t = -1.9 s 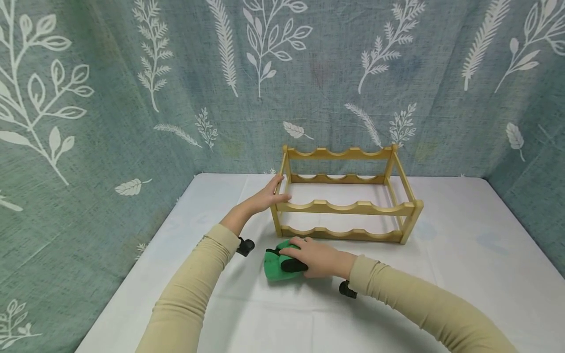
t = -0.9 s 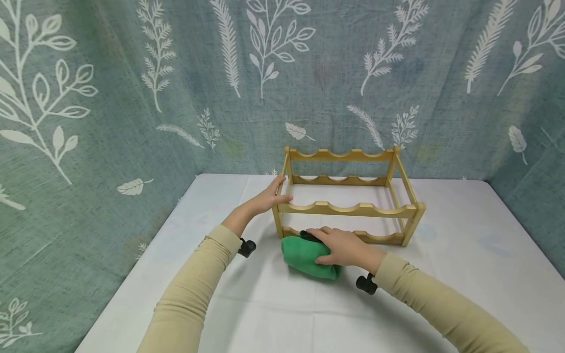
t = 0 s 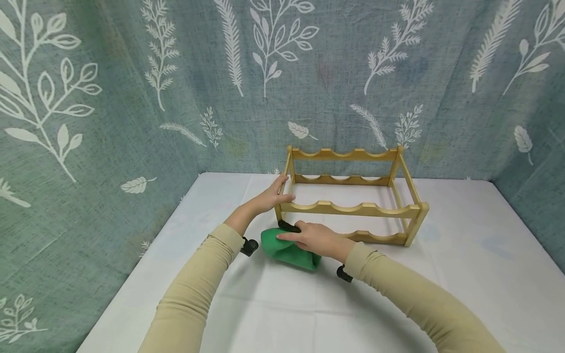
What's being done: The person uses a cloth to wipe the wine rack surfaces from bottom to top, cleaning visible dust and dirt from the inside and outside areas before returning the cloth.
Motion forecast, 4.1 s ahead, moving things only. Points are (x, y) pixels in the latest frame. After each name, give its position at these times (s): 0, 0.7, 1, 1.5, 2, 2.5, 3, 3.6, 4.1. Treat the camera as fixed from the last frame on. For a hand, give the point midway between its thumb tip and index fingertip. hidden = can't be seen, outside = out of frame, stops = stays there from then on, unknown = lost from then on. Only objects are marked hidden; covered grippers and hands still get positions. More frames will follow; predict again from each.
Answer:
green cloth with black trim: (289, 250) (297, 249) (297, 248) (340, 246) (396, 256) (432, 248) (430, 228) (354, 236) (298, 220)
right hand: (278, 240) (290, 245) (292, 243) (335, 242) (390, 254) (424, 242) (426, 222) (347, 229) (292, 213)

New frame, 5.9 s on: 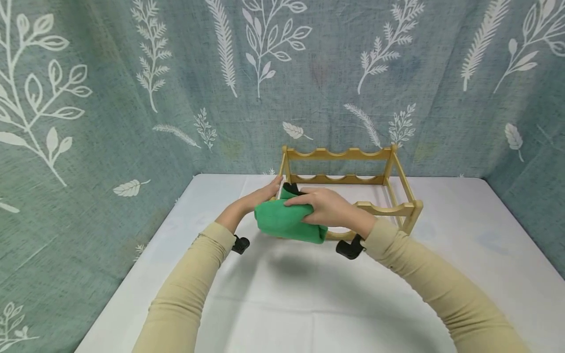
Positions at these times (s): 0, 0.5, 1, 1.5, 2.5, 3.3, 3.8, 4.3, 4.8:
green cloth with black trim: (289, 219) (297, 220) (357, 222) (408, 225) (391, 170) (406, 192) (413, 209) (421, 222) (424, 195)
wooden wine rack: (343, 195) (343, 195) (343, 195) (343, 195) (343, 196) (345, 203) (348, 218) (350, 229) (351, 230)
left hand: (274, 179) (274, 180) (272, 182) (273, 181) (274, 184) (274, 189) (271, 204) (270, 214) (270, 207)
right hand: (284, 212) (292, 212) (351, 213) (400, 217) (385, 166) (401, 189) (410, 208) (417, 222) (418, 187)

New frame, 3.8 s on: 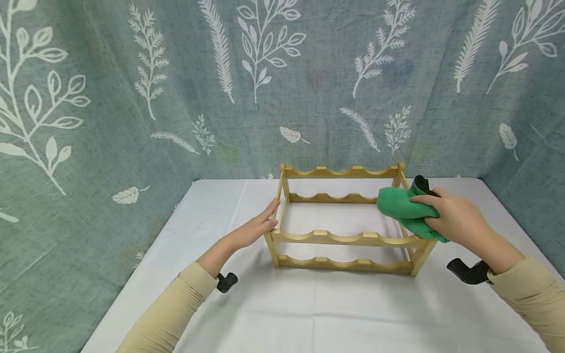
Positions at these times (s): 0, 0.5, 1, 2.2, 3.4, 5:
green cloth with black trim: (409, 210) (417, 223) (419, 195) (300, 212) hidden (379, 197)
wooden wine rack: (346, 221) (348, 232) stops
right hand: (406, 209) (413, 222) (413, 188) (292, 204) unknown

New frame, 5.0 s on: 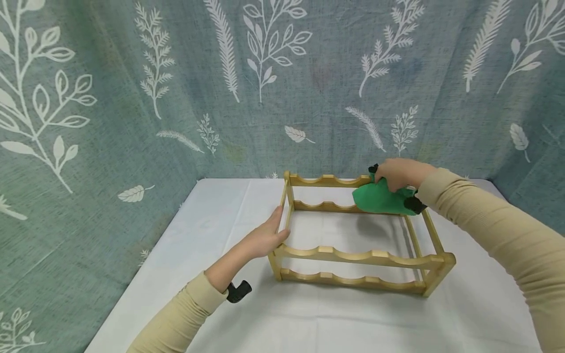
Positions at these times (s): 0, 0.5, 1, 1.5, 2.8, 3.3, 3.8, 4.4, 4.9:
green cloth with black trim: (385, 198) (310, 192) (383, 197) (408, 176) (418, 194) (409, 211) (426, 176) (420, 190) (426, 201)
wooden wine rack: (355, 234) (355, 234) (355, 234) (355, 234) (348, 231) (337, 226) (339, 226) (340, 226) (343, 222)
left hand: (275, 215) (275, 216) (275, 216) (275, 215) (265, 202) (249, 186) (296, 202) (338, 245) (324, 238)
right hand: (367, 183) (309, 184) (372, 183) (401, 166) (407, 187) (399, 204) (414, 172) (411, 184) (415, 195)

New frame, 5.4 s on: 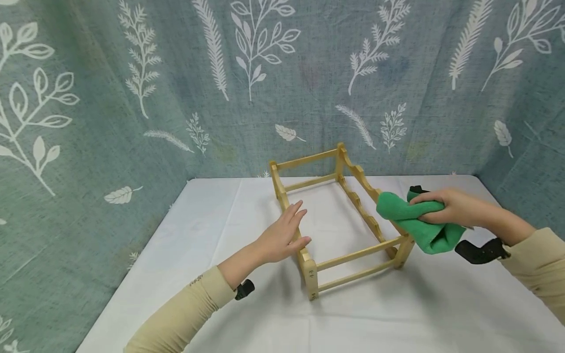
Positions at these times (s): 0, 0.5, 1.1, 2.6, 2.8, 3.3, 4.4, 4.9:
green cloth with black trim: (418, 222) (400, 226) (385, 225) (308, 271) (288, 281) (291, 274) (383, 263) (364, 280)
wooden wine rack: (337, 218) (332, 209) (323, 205) stops
left hand: (297, 223) (288, 206) (274, 191) (278, 204) (278, 203) unknown
right hand: (402, 211) (384, 218) (373, 214) (305, 267) (284, 277) (289, 270) (377, 260) (360, 273)

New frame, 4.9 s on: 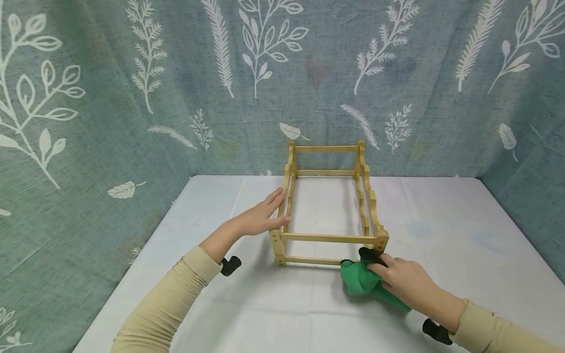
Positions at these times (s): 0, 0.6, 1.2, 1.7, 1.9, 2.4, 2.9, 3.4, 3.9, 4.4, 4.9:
green cloth with black trim: (368, 279) (297, 278) (287, 254) (352, 257) (378, 260) (372, 279) (389, 263) (423, 237) (424, 236) (418, 240) (439, 227)
right hand: (363, 273) (292, 272) (285, 246) (345, 248) (369, 251) (367, 272) (386, 259) (417, 229) (423, 229) (414, 235) (433, 218)

